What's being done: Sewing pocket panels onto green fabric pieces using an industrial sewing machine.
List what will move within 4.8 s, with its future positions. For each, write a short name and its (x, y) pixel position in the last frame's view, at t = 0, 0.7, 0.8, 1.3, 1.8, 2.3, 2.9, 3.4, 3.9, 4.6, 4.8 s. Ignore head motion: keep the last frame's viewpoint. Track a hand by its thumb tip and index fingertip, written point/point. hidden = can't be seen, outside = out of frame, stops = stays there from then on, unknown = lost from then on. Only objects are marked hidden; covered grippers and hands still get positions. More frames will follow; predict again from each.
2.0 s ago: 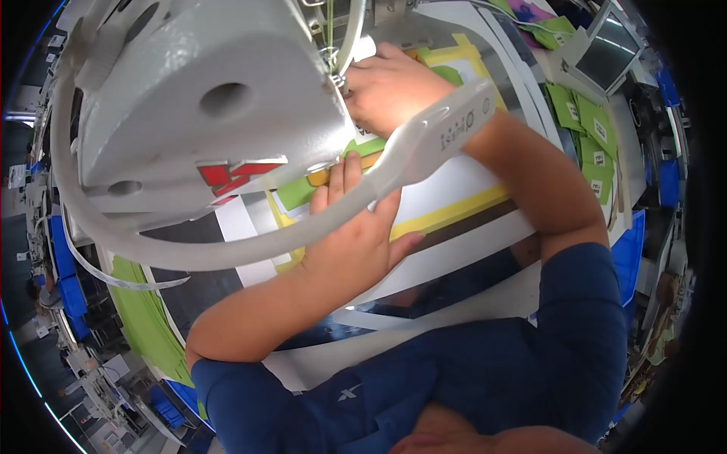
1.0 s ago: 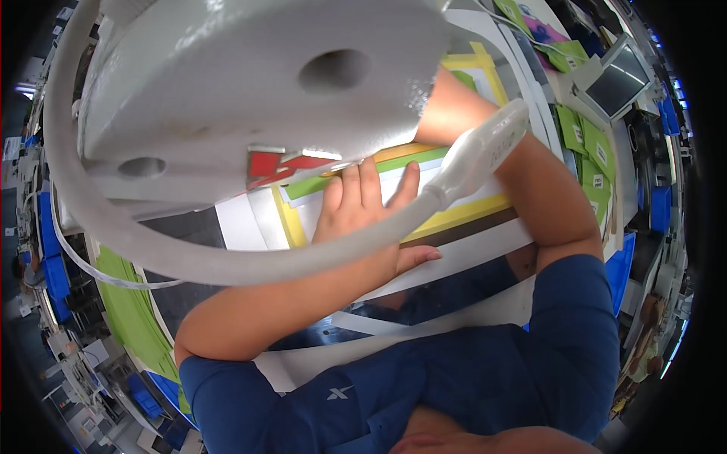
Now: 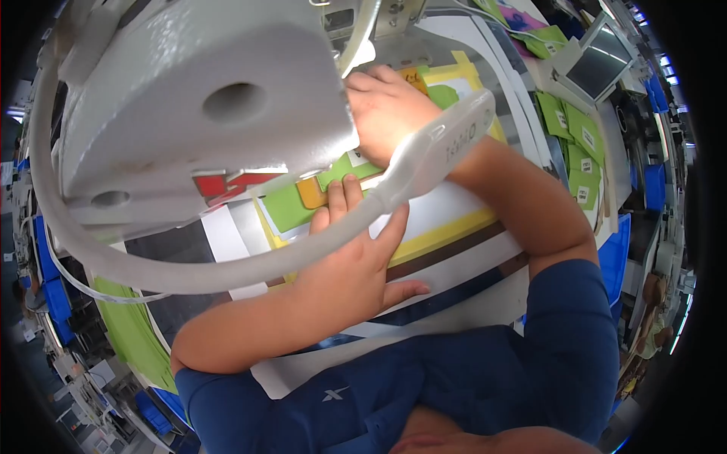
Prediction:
green fabric piece with labeled pocket: (346, 166) (352, 178) (361, 168) (366, 155) (363, 157) (367, 155) (374, 155) (402, 180) (401, 177) (403, 168) (402, 168)
left hand: (415, 287)/(404, 202) (417, 300)/(404, 216) (395, 267)/(374, 191) (374, 249)/(359, 176) (380, 245)/(364, 184) (380, 246)/(365, 186) (377, 249)/(361, 176) (397, 242)/(384, 169) (404, 206)/(395, 138) (393, 196)/(392, 147) (384, 194)/(389, 152)
right hand: (343, 135)/(331, 122) (387, 167)/(368, 151) (410, 147)/(393, 124) (425, 148)/(417, 125) (409, 138)/(409, 127) (412, 146)/(424, 147) (418, 139)/(420, 136) (411, 132)/(414, 119) (411, 114)/(413, 112) (424, 127)/(430, 130) (426, 130)/(432, 134)

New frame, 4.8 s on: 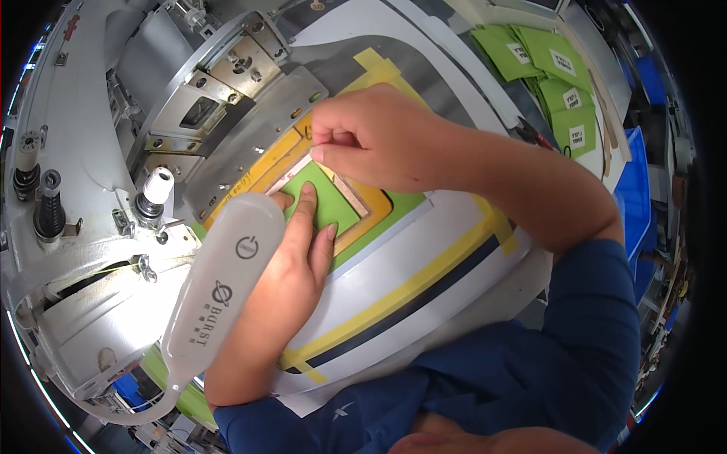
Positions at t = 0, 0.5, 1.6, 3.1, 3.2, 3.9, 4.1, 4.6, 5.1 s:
green fabric piece with labeled pocket: (324, 207) (323, 205) (328, 203) (313, 240) (313, 239) (313, 237) (314, 237) (308, 239) (308, 241)
left hand: (322, 233)/(307, 192) (324, 226)/(307, 176) (313, 223)/(298, 203) (300, 225)/(298, 222) (300, 225)/(298, 222) (292, 223)/(298, 214) (295, 224)/(299, 211) (288, 223)/(293, 209) (288, 223)/(293, 211)
right hand: (330, 156)/(342, 155) (329, 157)/(342, 155) (333, 159)/(343, 153) (321, 225)/(301, 204) (321, 225)/(301, 204) (326, 221)/(321, 211) (333, 219)/(334, 211) (323, 217)/(331, 208) (318, 220)/(322, 209)

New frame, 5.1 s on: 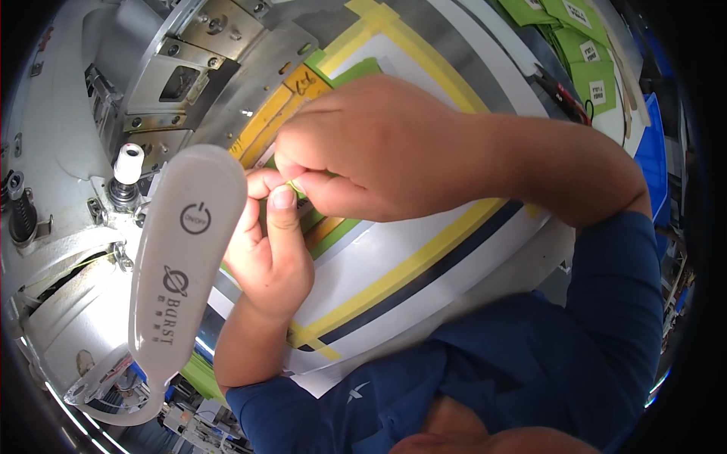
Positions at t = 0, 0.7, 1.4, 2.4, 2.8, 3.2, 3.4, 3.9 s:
green fabric piece with labeled pocket: (307, 207) (322, 179) (315, 210) (305, 147) (306, 145) (356, 172) (309, 138) (355, 180)
left hand: (283, 188)/(288, 175) (289, 181)/(295, 177) (291, 179)/(292, 176) (343, 185)/(314, 132) (355, 187)/(316, 127) (371, 190)/(315, 125) (363, 185)/(313, 125) (333, 186)/(312, 131)
right hand: (316, 182)/(320, 169) (323, 186)/(322, 164) (317, 188)/(328, 170) (334, 116)/(340, 110) (325, 96)/(331, 86) (320, 97)/(329, 92) (346, 116)/(352, 111) (416, 188)/(406, 178)

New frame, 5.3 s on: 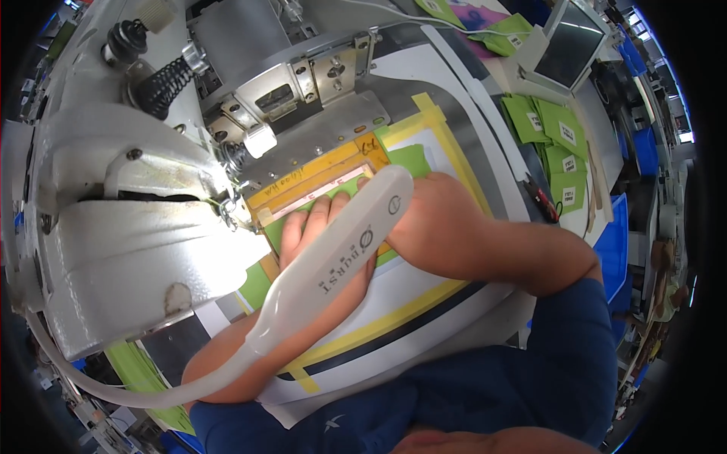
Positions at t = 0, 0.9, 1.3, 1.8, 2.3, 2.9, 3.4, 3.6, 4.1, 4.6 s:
green fabric piece with labeled pocket: (335, 199) (319, 208) (314, 211) (322, 222) (313, 215) (328, 222) (323, 225) (321, 227) (300, 241) (278, 261)
left hand: (367, 240)/(362, 196) (370, 238)/(367, 193) (369, 241)/(363, 193) (343, 291)/(308, 235) (340, 294)/(305, 233) (341, 288)/(311, 239) (333, 292)/(306, 242) (330, 296)/(301, 240) (308, 307)/(274, 245) (285, 287)/(268, 245)
right hand: (387, 227)/(374, 192) (391, 233)/(382, 209) (387, 233)/(389, 225) (398, 225)/(395, 221) (396, 221)/(386, 205) (398, 221)/(395, 215) (390, 235)/(388, 233) (388, 235)/(384, 231) (359, 244)/(357, 240) (325, 267)/(324, 258)

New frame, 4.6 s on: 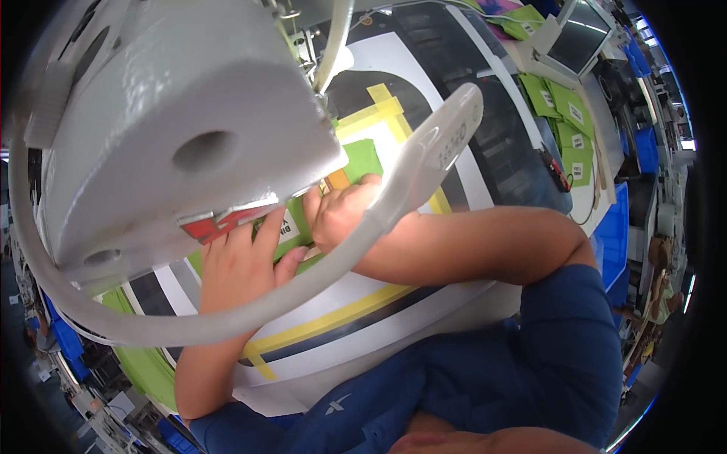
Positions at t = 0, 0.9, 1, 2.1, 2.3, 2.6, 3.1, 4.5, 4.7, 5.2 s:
green fabric piece with labeled pocket: (286, 225) (306, 212) (305, 215) (276, 224) (275, 226) (281, 226) (279, 223) (273, 165) (270, 174) (260, 150)
left hand: (293, 253)/(276, 207) (310, 228)/(299, 193) (306, 231)/(296, 194) (284, 233)/(282, 187) (282, 233)/(280, 188) (290, 239)/(279, 201) (291, 232)/(276, 210) (266, 209)/(246, 183) (268, 209)/(248, 189) (176, 219)/(163, 202)
right hand: (335, 232)/(335, 223) (387, 226)/(370, 225) (387, 233)/(370, 229) (367, 252)/(369, 240) (365, 254)/(367, 243) (367, 255)/(367, 243) (362, 254)/(360, 242) (347, 226)/(342, 215) (348, 229)/(345, 219) (379, 233)/(353, 210)

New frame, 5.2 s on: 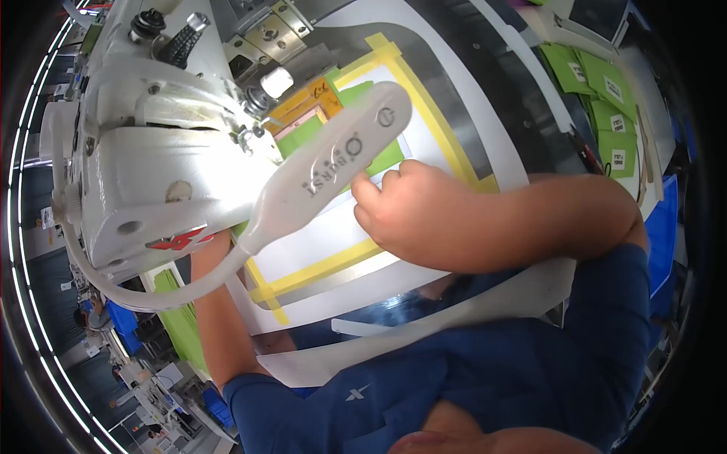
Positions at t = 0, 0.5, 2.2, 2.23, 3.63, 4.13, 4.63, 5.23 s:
green fabric piece with labeled pocket: (301, 142) (344, 133) (306, 356) (304, 365) (262, 351) (232, 409) (263, 415) (263, 415)
white paper strip: (361, 328) (361, 328) hidden hidden hidden hidden hidden (385, 323)
left hand: (224, 207)/(212, 193) (254, 180)/(248, 162) (264, 373)/(272, 363) (272, 377)/(280, 366) (282, 354)/(260, 319) (223, 424)/(215, 419) (274, 349)/(267, 350) (354, 320)/(347, 327)
right hand: (398, 222)/(373, 199) (398, 242)/(381, 214) (377, 334)/(350, 293) (377, 335)/(349, 300) (387, 296)/(372, 280) (400, 232)/(403, 226) (383, 265)/(386, 259) (403, 340)/(402, 312)

